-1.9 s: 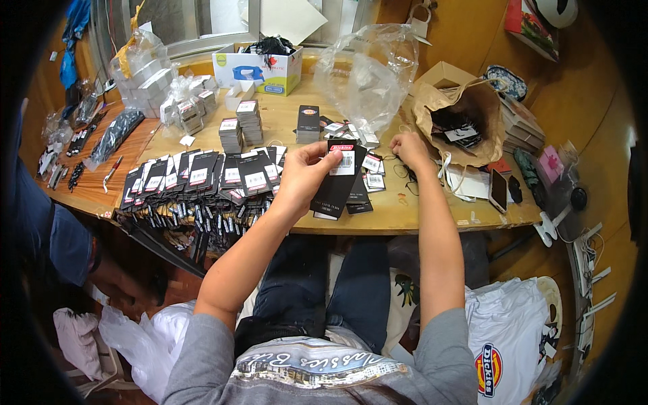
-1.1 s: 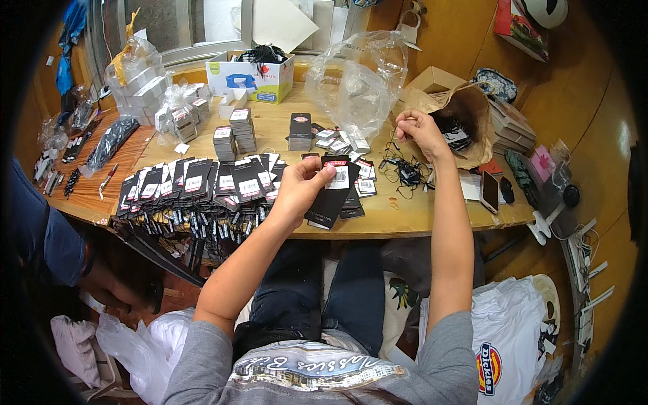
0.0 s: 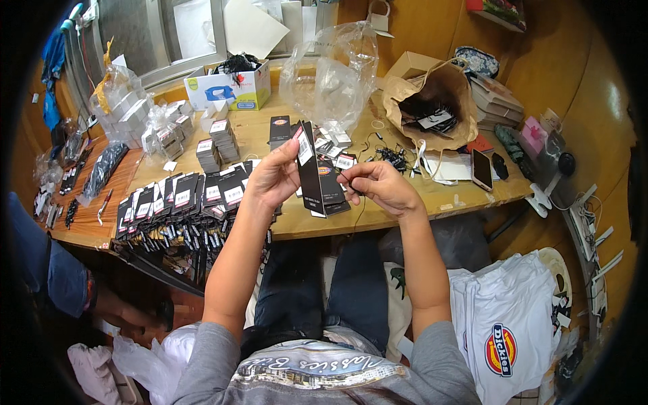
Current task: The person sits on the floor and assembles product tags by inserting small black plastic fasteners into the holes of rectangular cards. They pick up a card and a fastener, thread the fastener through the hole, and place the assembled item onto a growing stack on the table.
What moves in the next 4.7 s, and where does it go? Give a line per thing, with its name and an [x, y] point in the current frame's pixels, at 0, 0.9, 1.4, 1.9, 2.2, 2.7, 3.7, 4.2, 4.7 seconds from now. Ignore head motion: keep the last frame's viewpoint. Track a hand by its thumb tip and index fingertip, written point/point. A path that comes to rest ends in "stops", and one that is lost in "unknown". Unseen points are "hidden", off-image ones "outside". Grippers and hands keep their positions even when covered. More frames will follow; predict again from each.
bundle of black hang tags with barcode label and white back: [311, 170] [297, 264] [307, 275] [308, 262] [309, 263] [325, 268] stops
black string fastener: [342, 182] [424, 225] [376, 246] [331, 263] [324, 265] [328, 270] hidden hidden hidden
left hand: [295, 138]/[311, 130] [286, 242]/[293, 240] [305, 254]/[310, 250] [313, 261]/[302, 248] [317, 265]/[307, 254] [316, 277]/[318, 267] [310, 271]/[311, 258] [304, 270]/[316, 255] [308, 272]/[316, 260]
right hand: [353, 184]/[342, 180] [437, 227]/[437, 225] [419, 232]/[417, 226] [334, 266]/[337, 262] [327, 266]/[331, 265] [330, 268]/[333, 269] [332, 264]/[338, 264] [333, 264]/[338, 263] [327, 270]/[333, 267]

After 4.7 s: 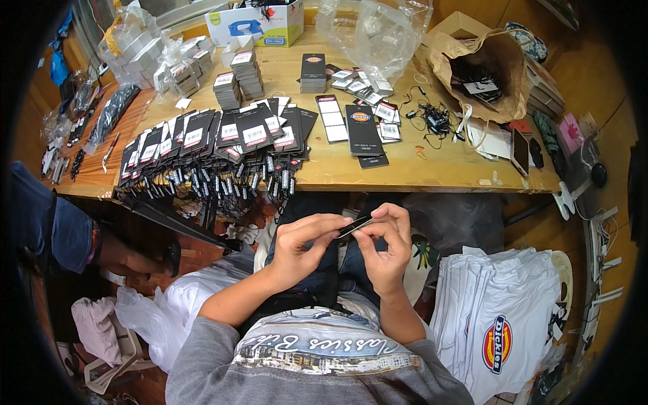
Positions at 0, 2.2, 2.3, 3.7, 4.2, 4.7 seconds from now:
bundle of black hang tags with barcode label and white back: [353, 227] [338, 255] [338, 255] [383, 206] [367, 233] [211, 125]
black string fastener: hidden [359, 239] [359, 240] [414, 188] [352, 182] [221, 174]
left hand: [333, 233]/[345, 221] [350, 244]/[350, 228] [350, 246]/[348, 230] [348, 239]/[351, 214] [354, 241]/[384, 200] [209, 155]/[214, 139]
right hand: [354, 233]/[363, 231] [368, 233]/[369, 238] [365, 233]/[368, 240] [412, 166]/[425, 167] [372, 222]/[380, 213] [245, 207]/[238, 193]

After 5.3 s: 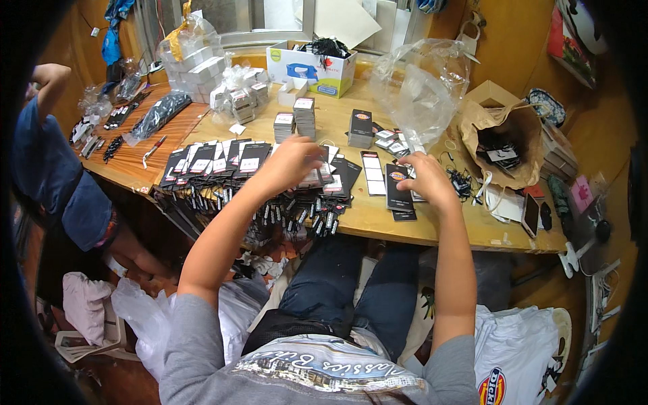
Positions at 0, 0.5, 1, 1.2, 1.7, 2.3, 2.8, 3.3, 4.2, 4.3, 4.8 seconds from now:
black Dickies logo card: [399, 187] [396, 184] [403, 169] [399, 171] [383, 178] [400, 190] [398, 212] [404, 279] [378, 278] [374, 277] [375, 262]
long white card with red and black top: [374, 173] [371, 173] [385, 158] [385, 163] [366, 177] [380, 190] [377, 213] [382, 278] [361, 278] [359, 275] [369, 258]
small barcode tag with red header: hidden hidden hidden hidden [416, 172] [401, 168] [401, 193] [416, 267] [381, 263] [377, 265] [384, 264]
black string fastener: hidden hidden hidden hidden hidden [440, 176] [470, 143] [428, 232] [390, 267] stops
left hand: [317, 167]/[319, 156] [368, 182]/[362, 141] [385, 139]/[380, 127] [398, 145]/[396, 141] [379, 152]/[381, 149] [400, 162]/[399, 156] [399, 187]/[400, 181] [414, 260]/[420, 258] [378, 262]/[377, 246] [378, 266]/[380, 246] [377, 267]/[379, 254]
right hand: [399, 188]/[399, 164] [400, 194]/[397, 160] [412, 147]/[415, 141] [412, 140]/[414, 138] [419, 166]/[425, 162] [438, 165]/[438, 162] [473, 136]/[471, 129] [443, 219]/[438, 209] [394, 268]/[396, 265] [392, 266]/[393, 264] [390, 269]/[395, 271]

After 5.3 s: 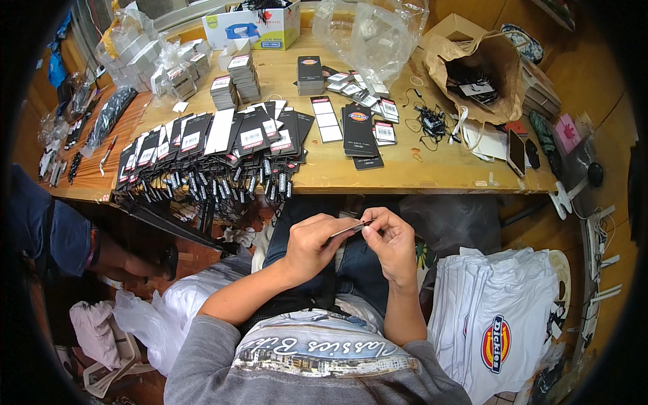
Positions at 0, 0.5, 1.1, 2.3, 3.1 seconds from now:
black Dickies logo card: [346, 230] [348, 227] [354, 228] [352, 228] [334, 249]
long white card with red and black top: [340, 217] [344, 214] [350, 227] [348, 227] [330, 249]
small barcode tag with red header: [354, 228] [368, 224] [360, 226] [356, 225] [343, 234]
black string fastener: [366, 225] [377, 219] [368, 225] [357, 230] [341, 240]
left hand: [350, 233]/[353, 221] [346, 232]/[355, 204] [340, 237]/[353, 218] [340, 236]/[353, 222] [339, 235]/[339, 231]
right hand: [363, 231]/[368, 233] [377, 220]/[382, 219] [370, 229]/[375, 226] [357, 234]/[367, 229] [343, 241]/[352, 233]

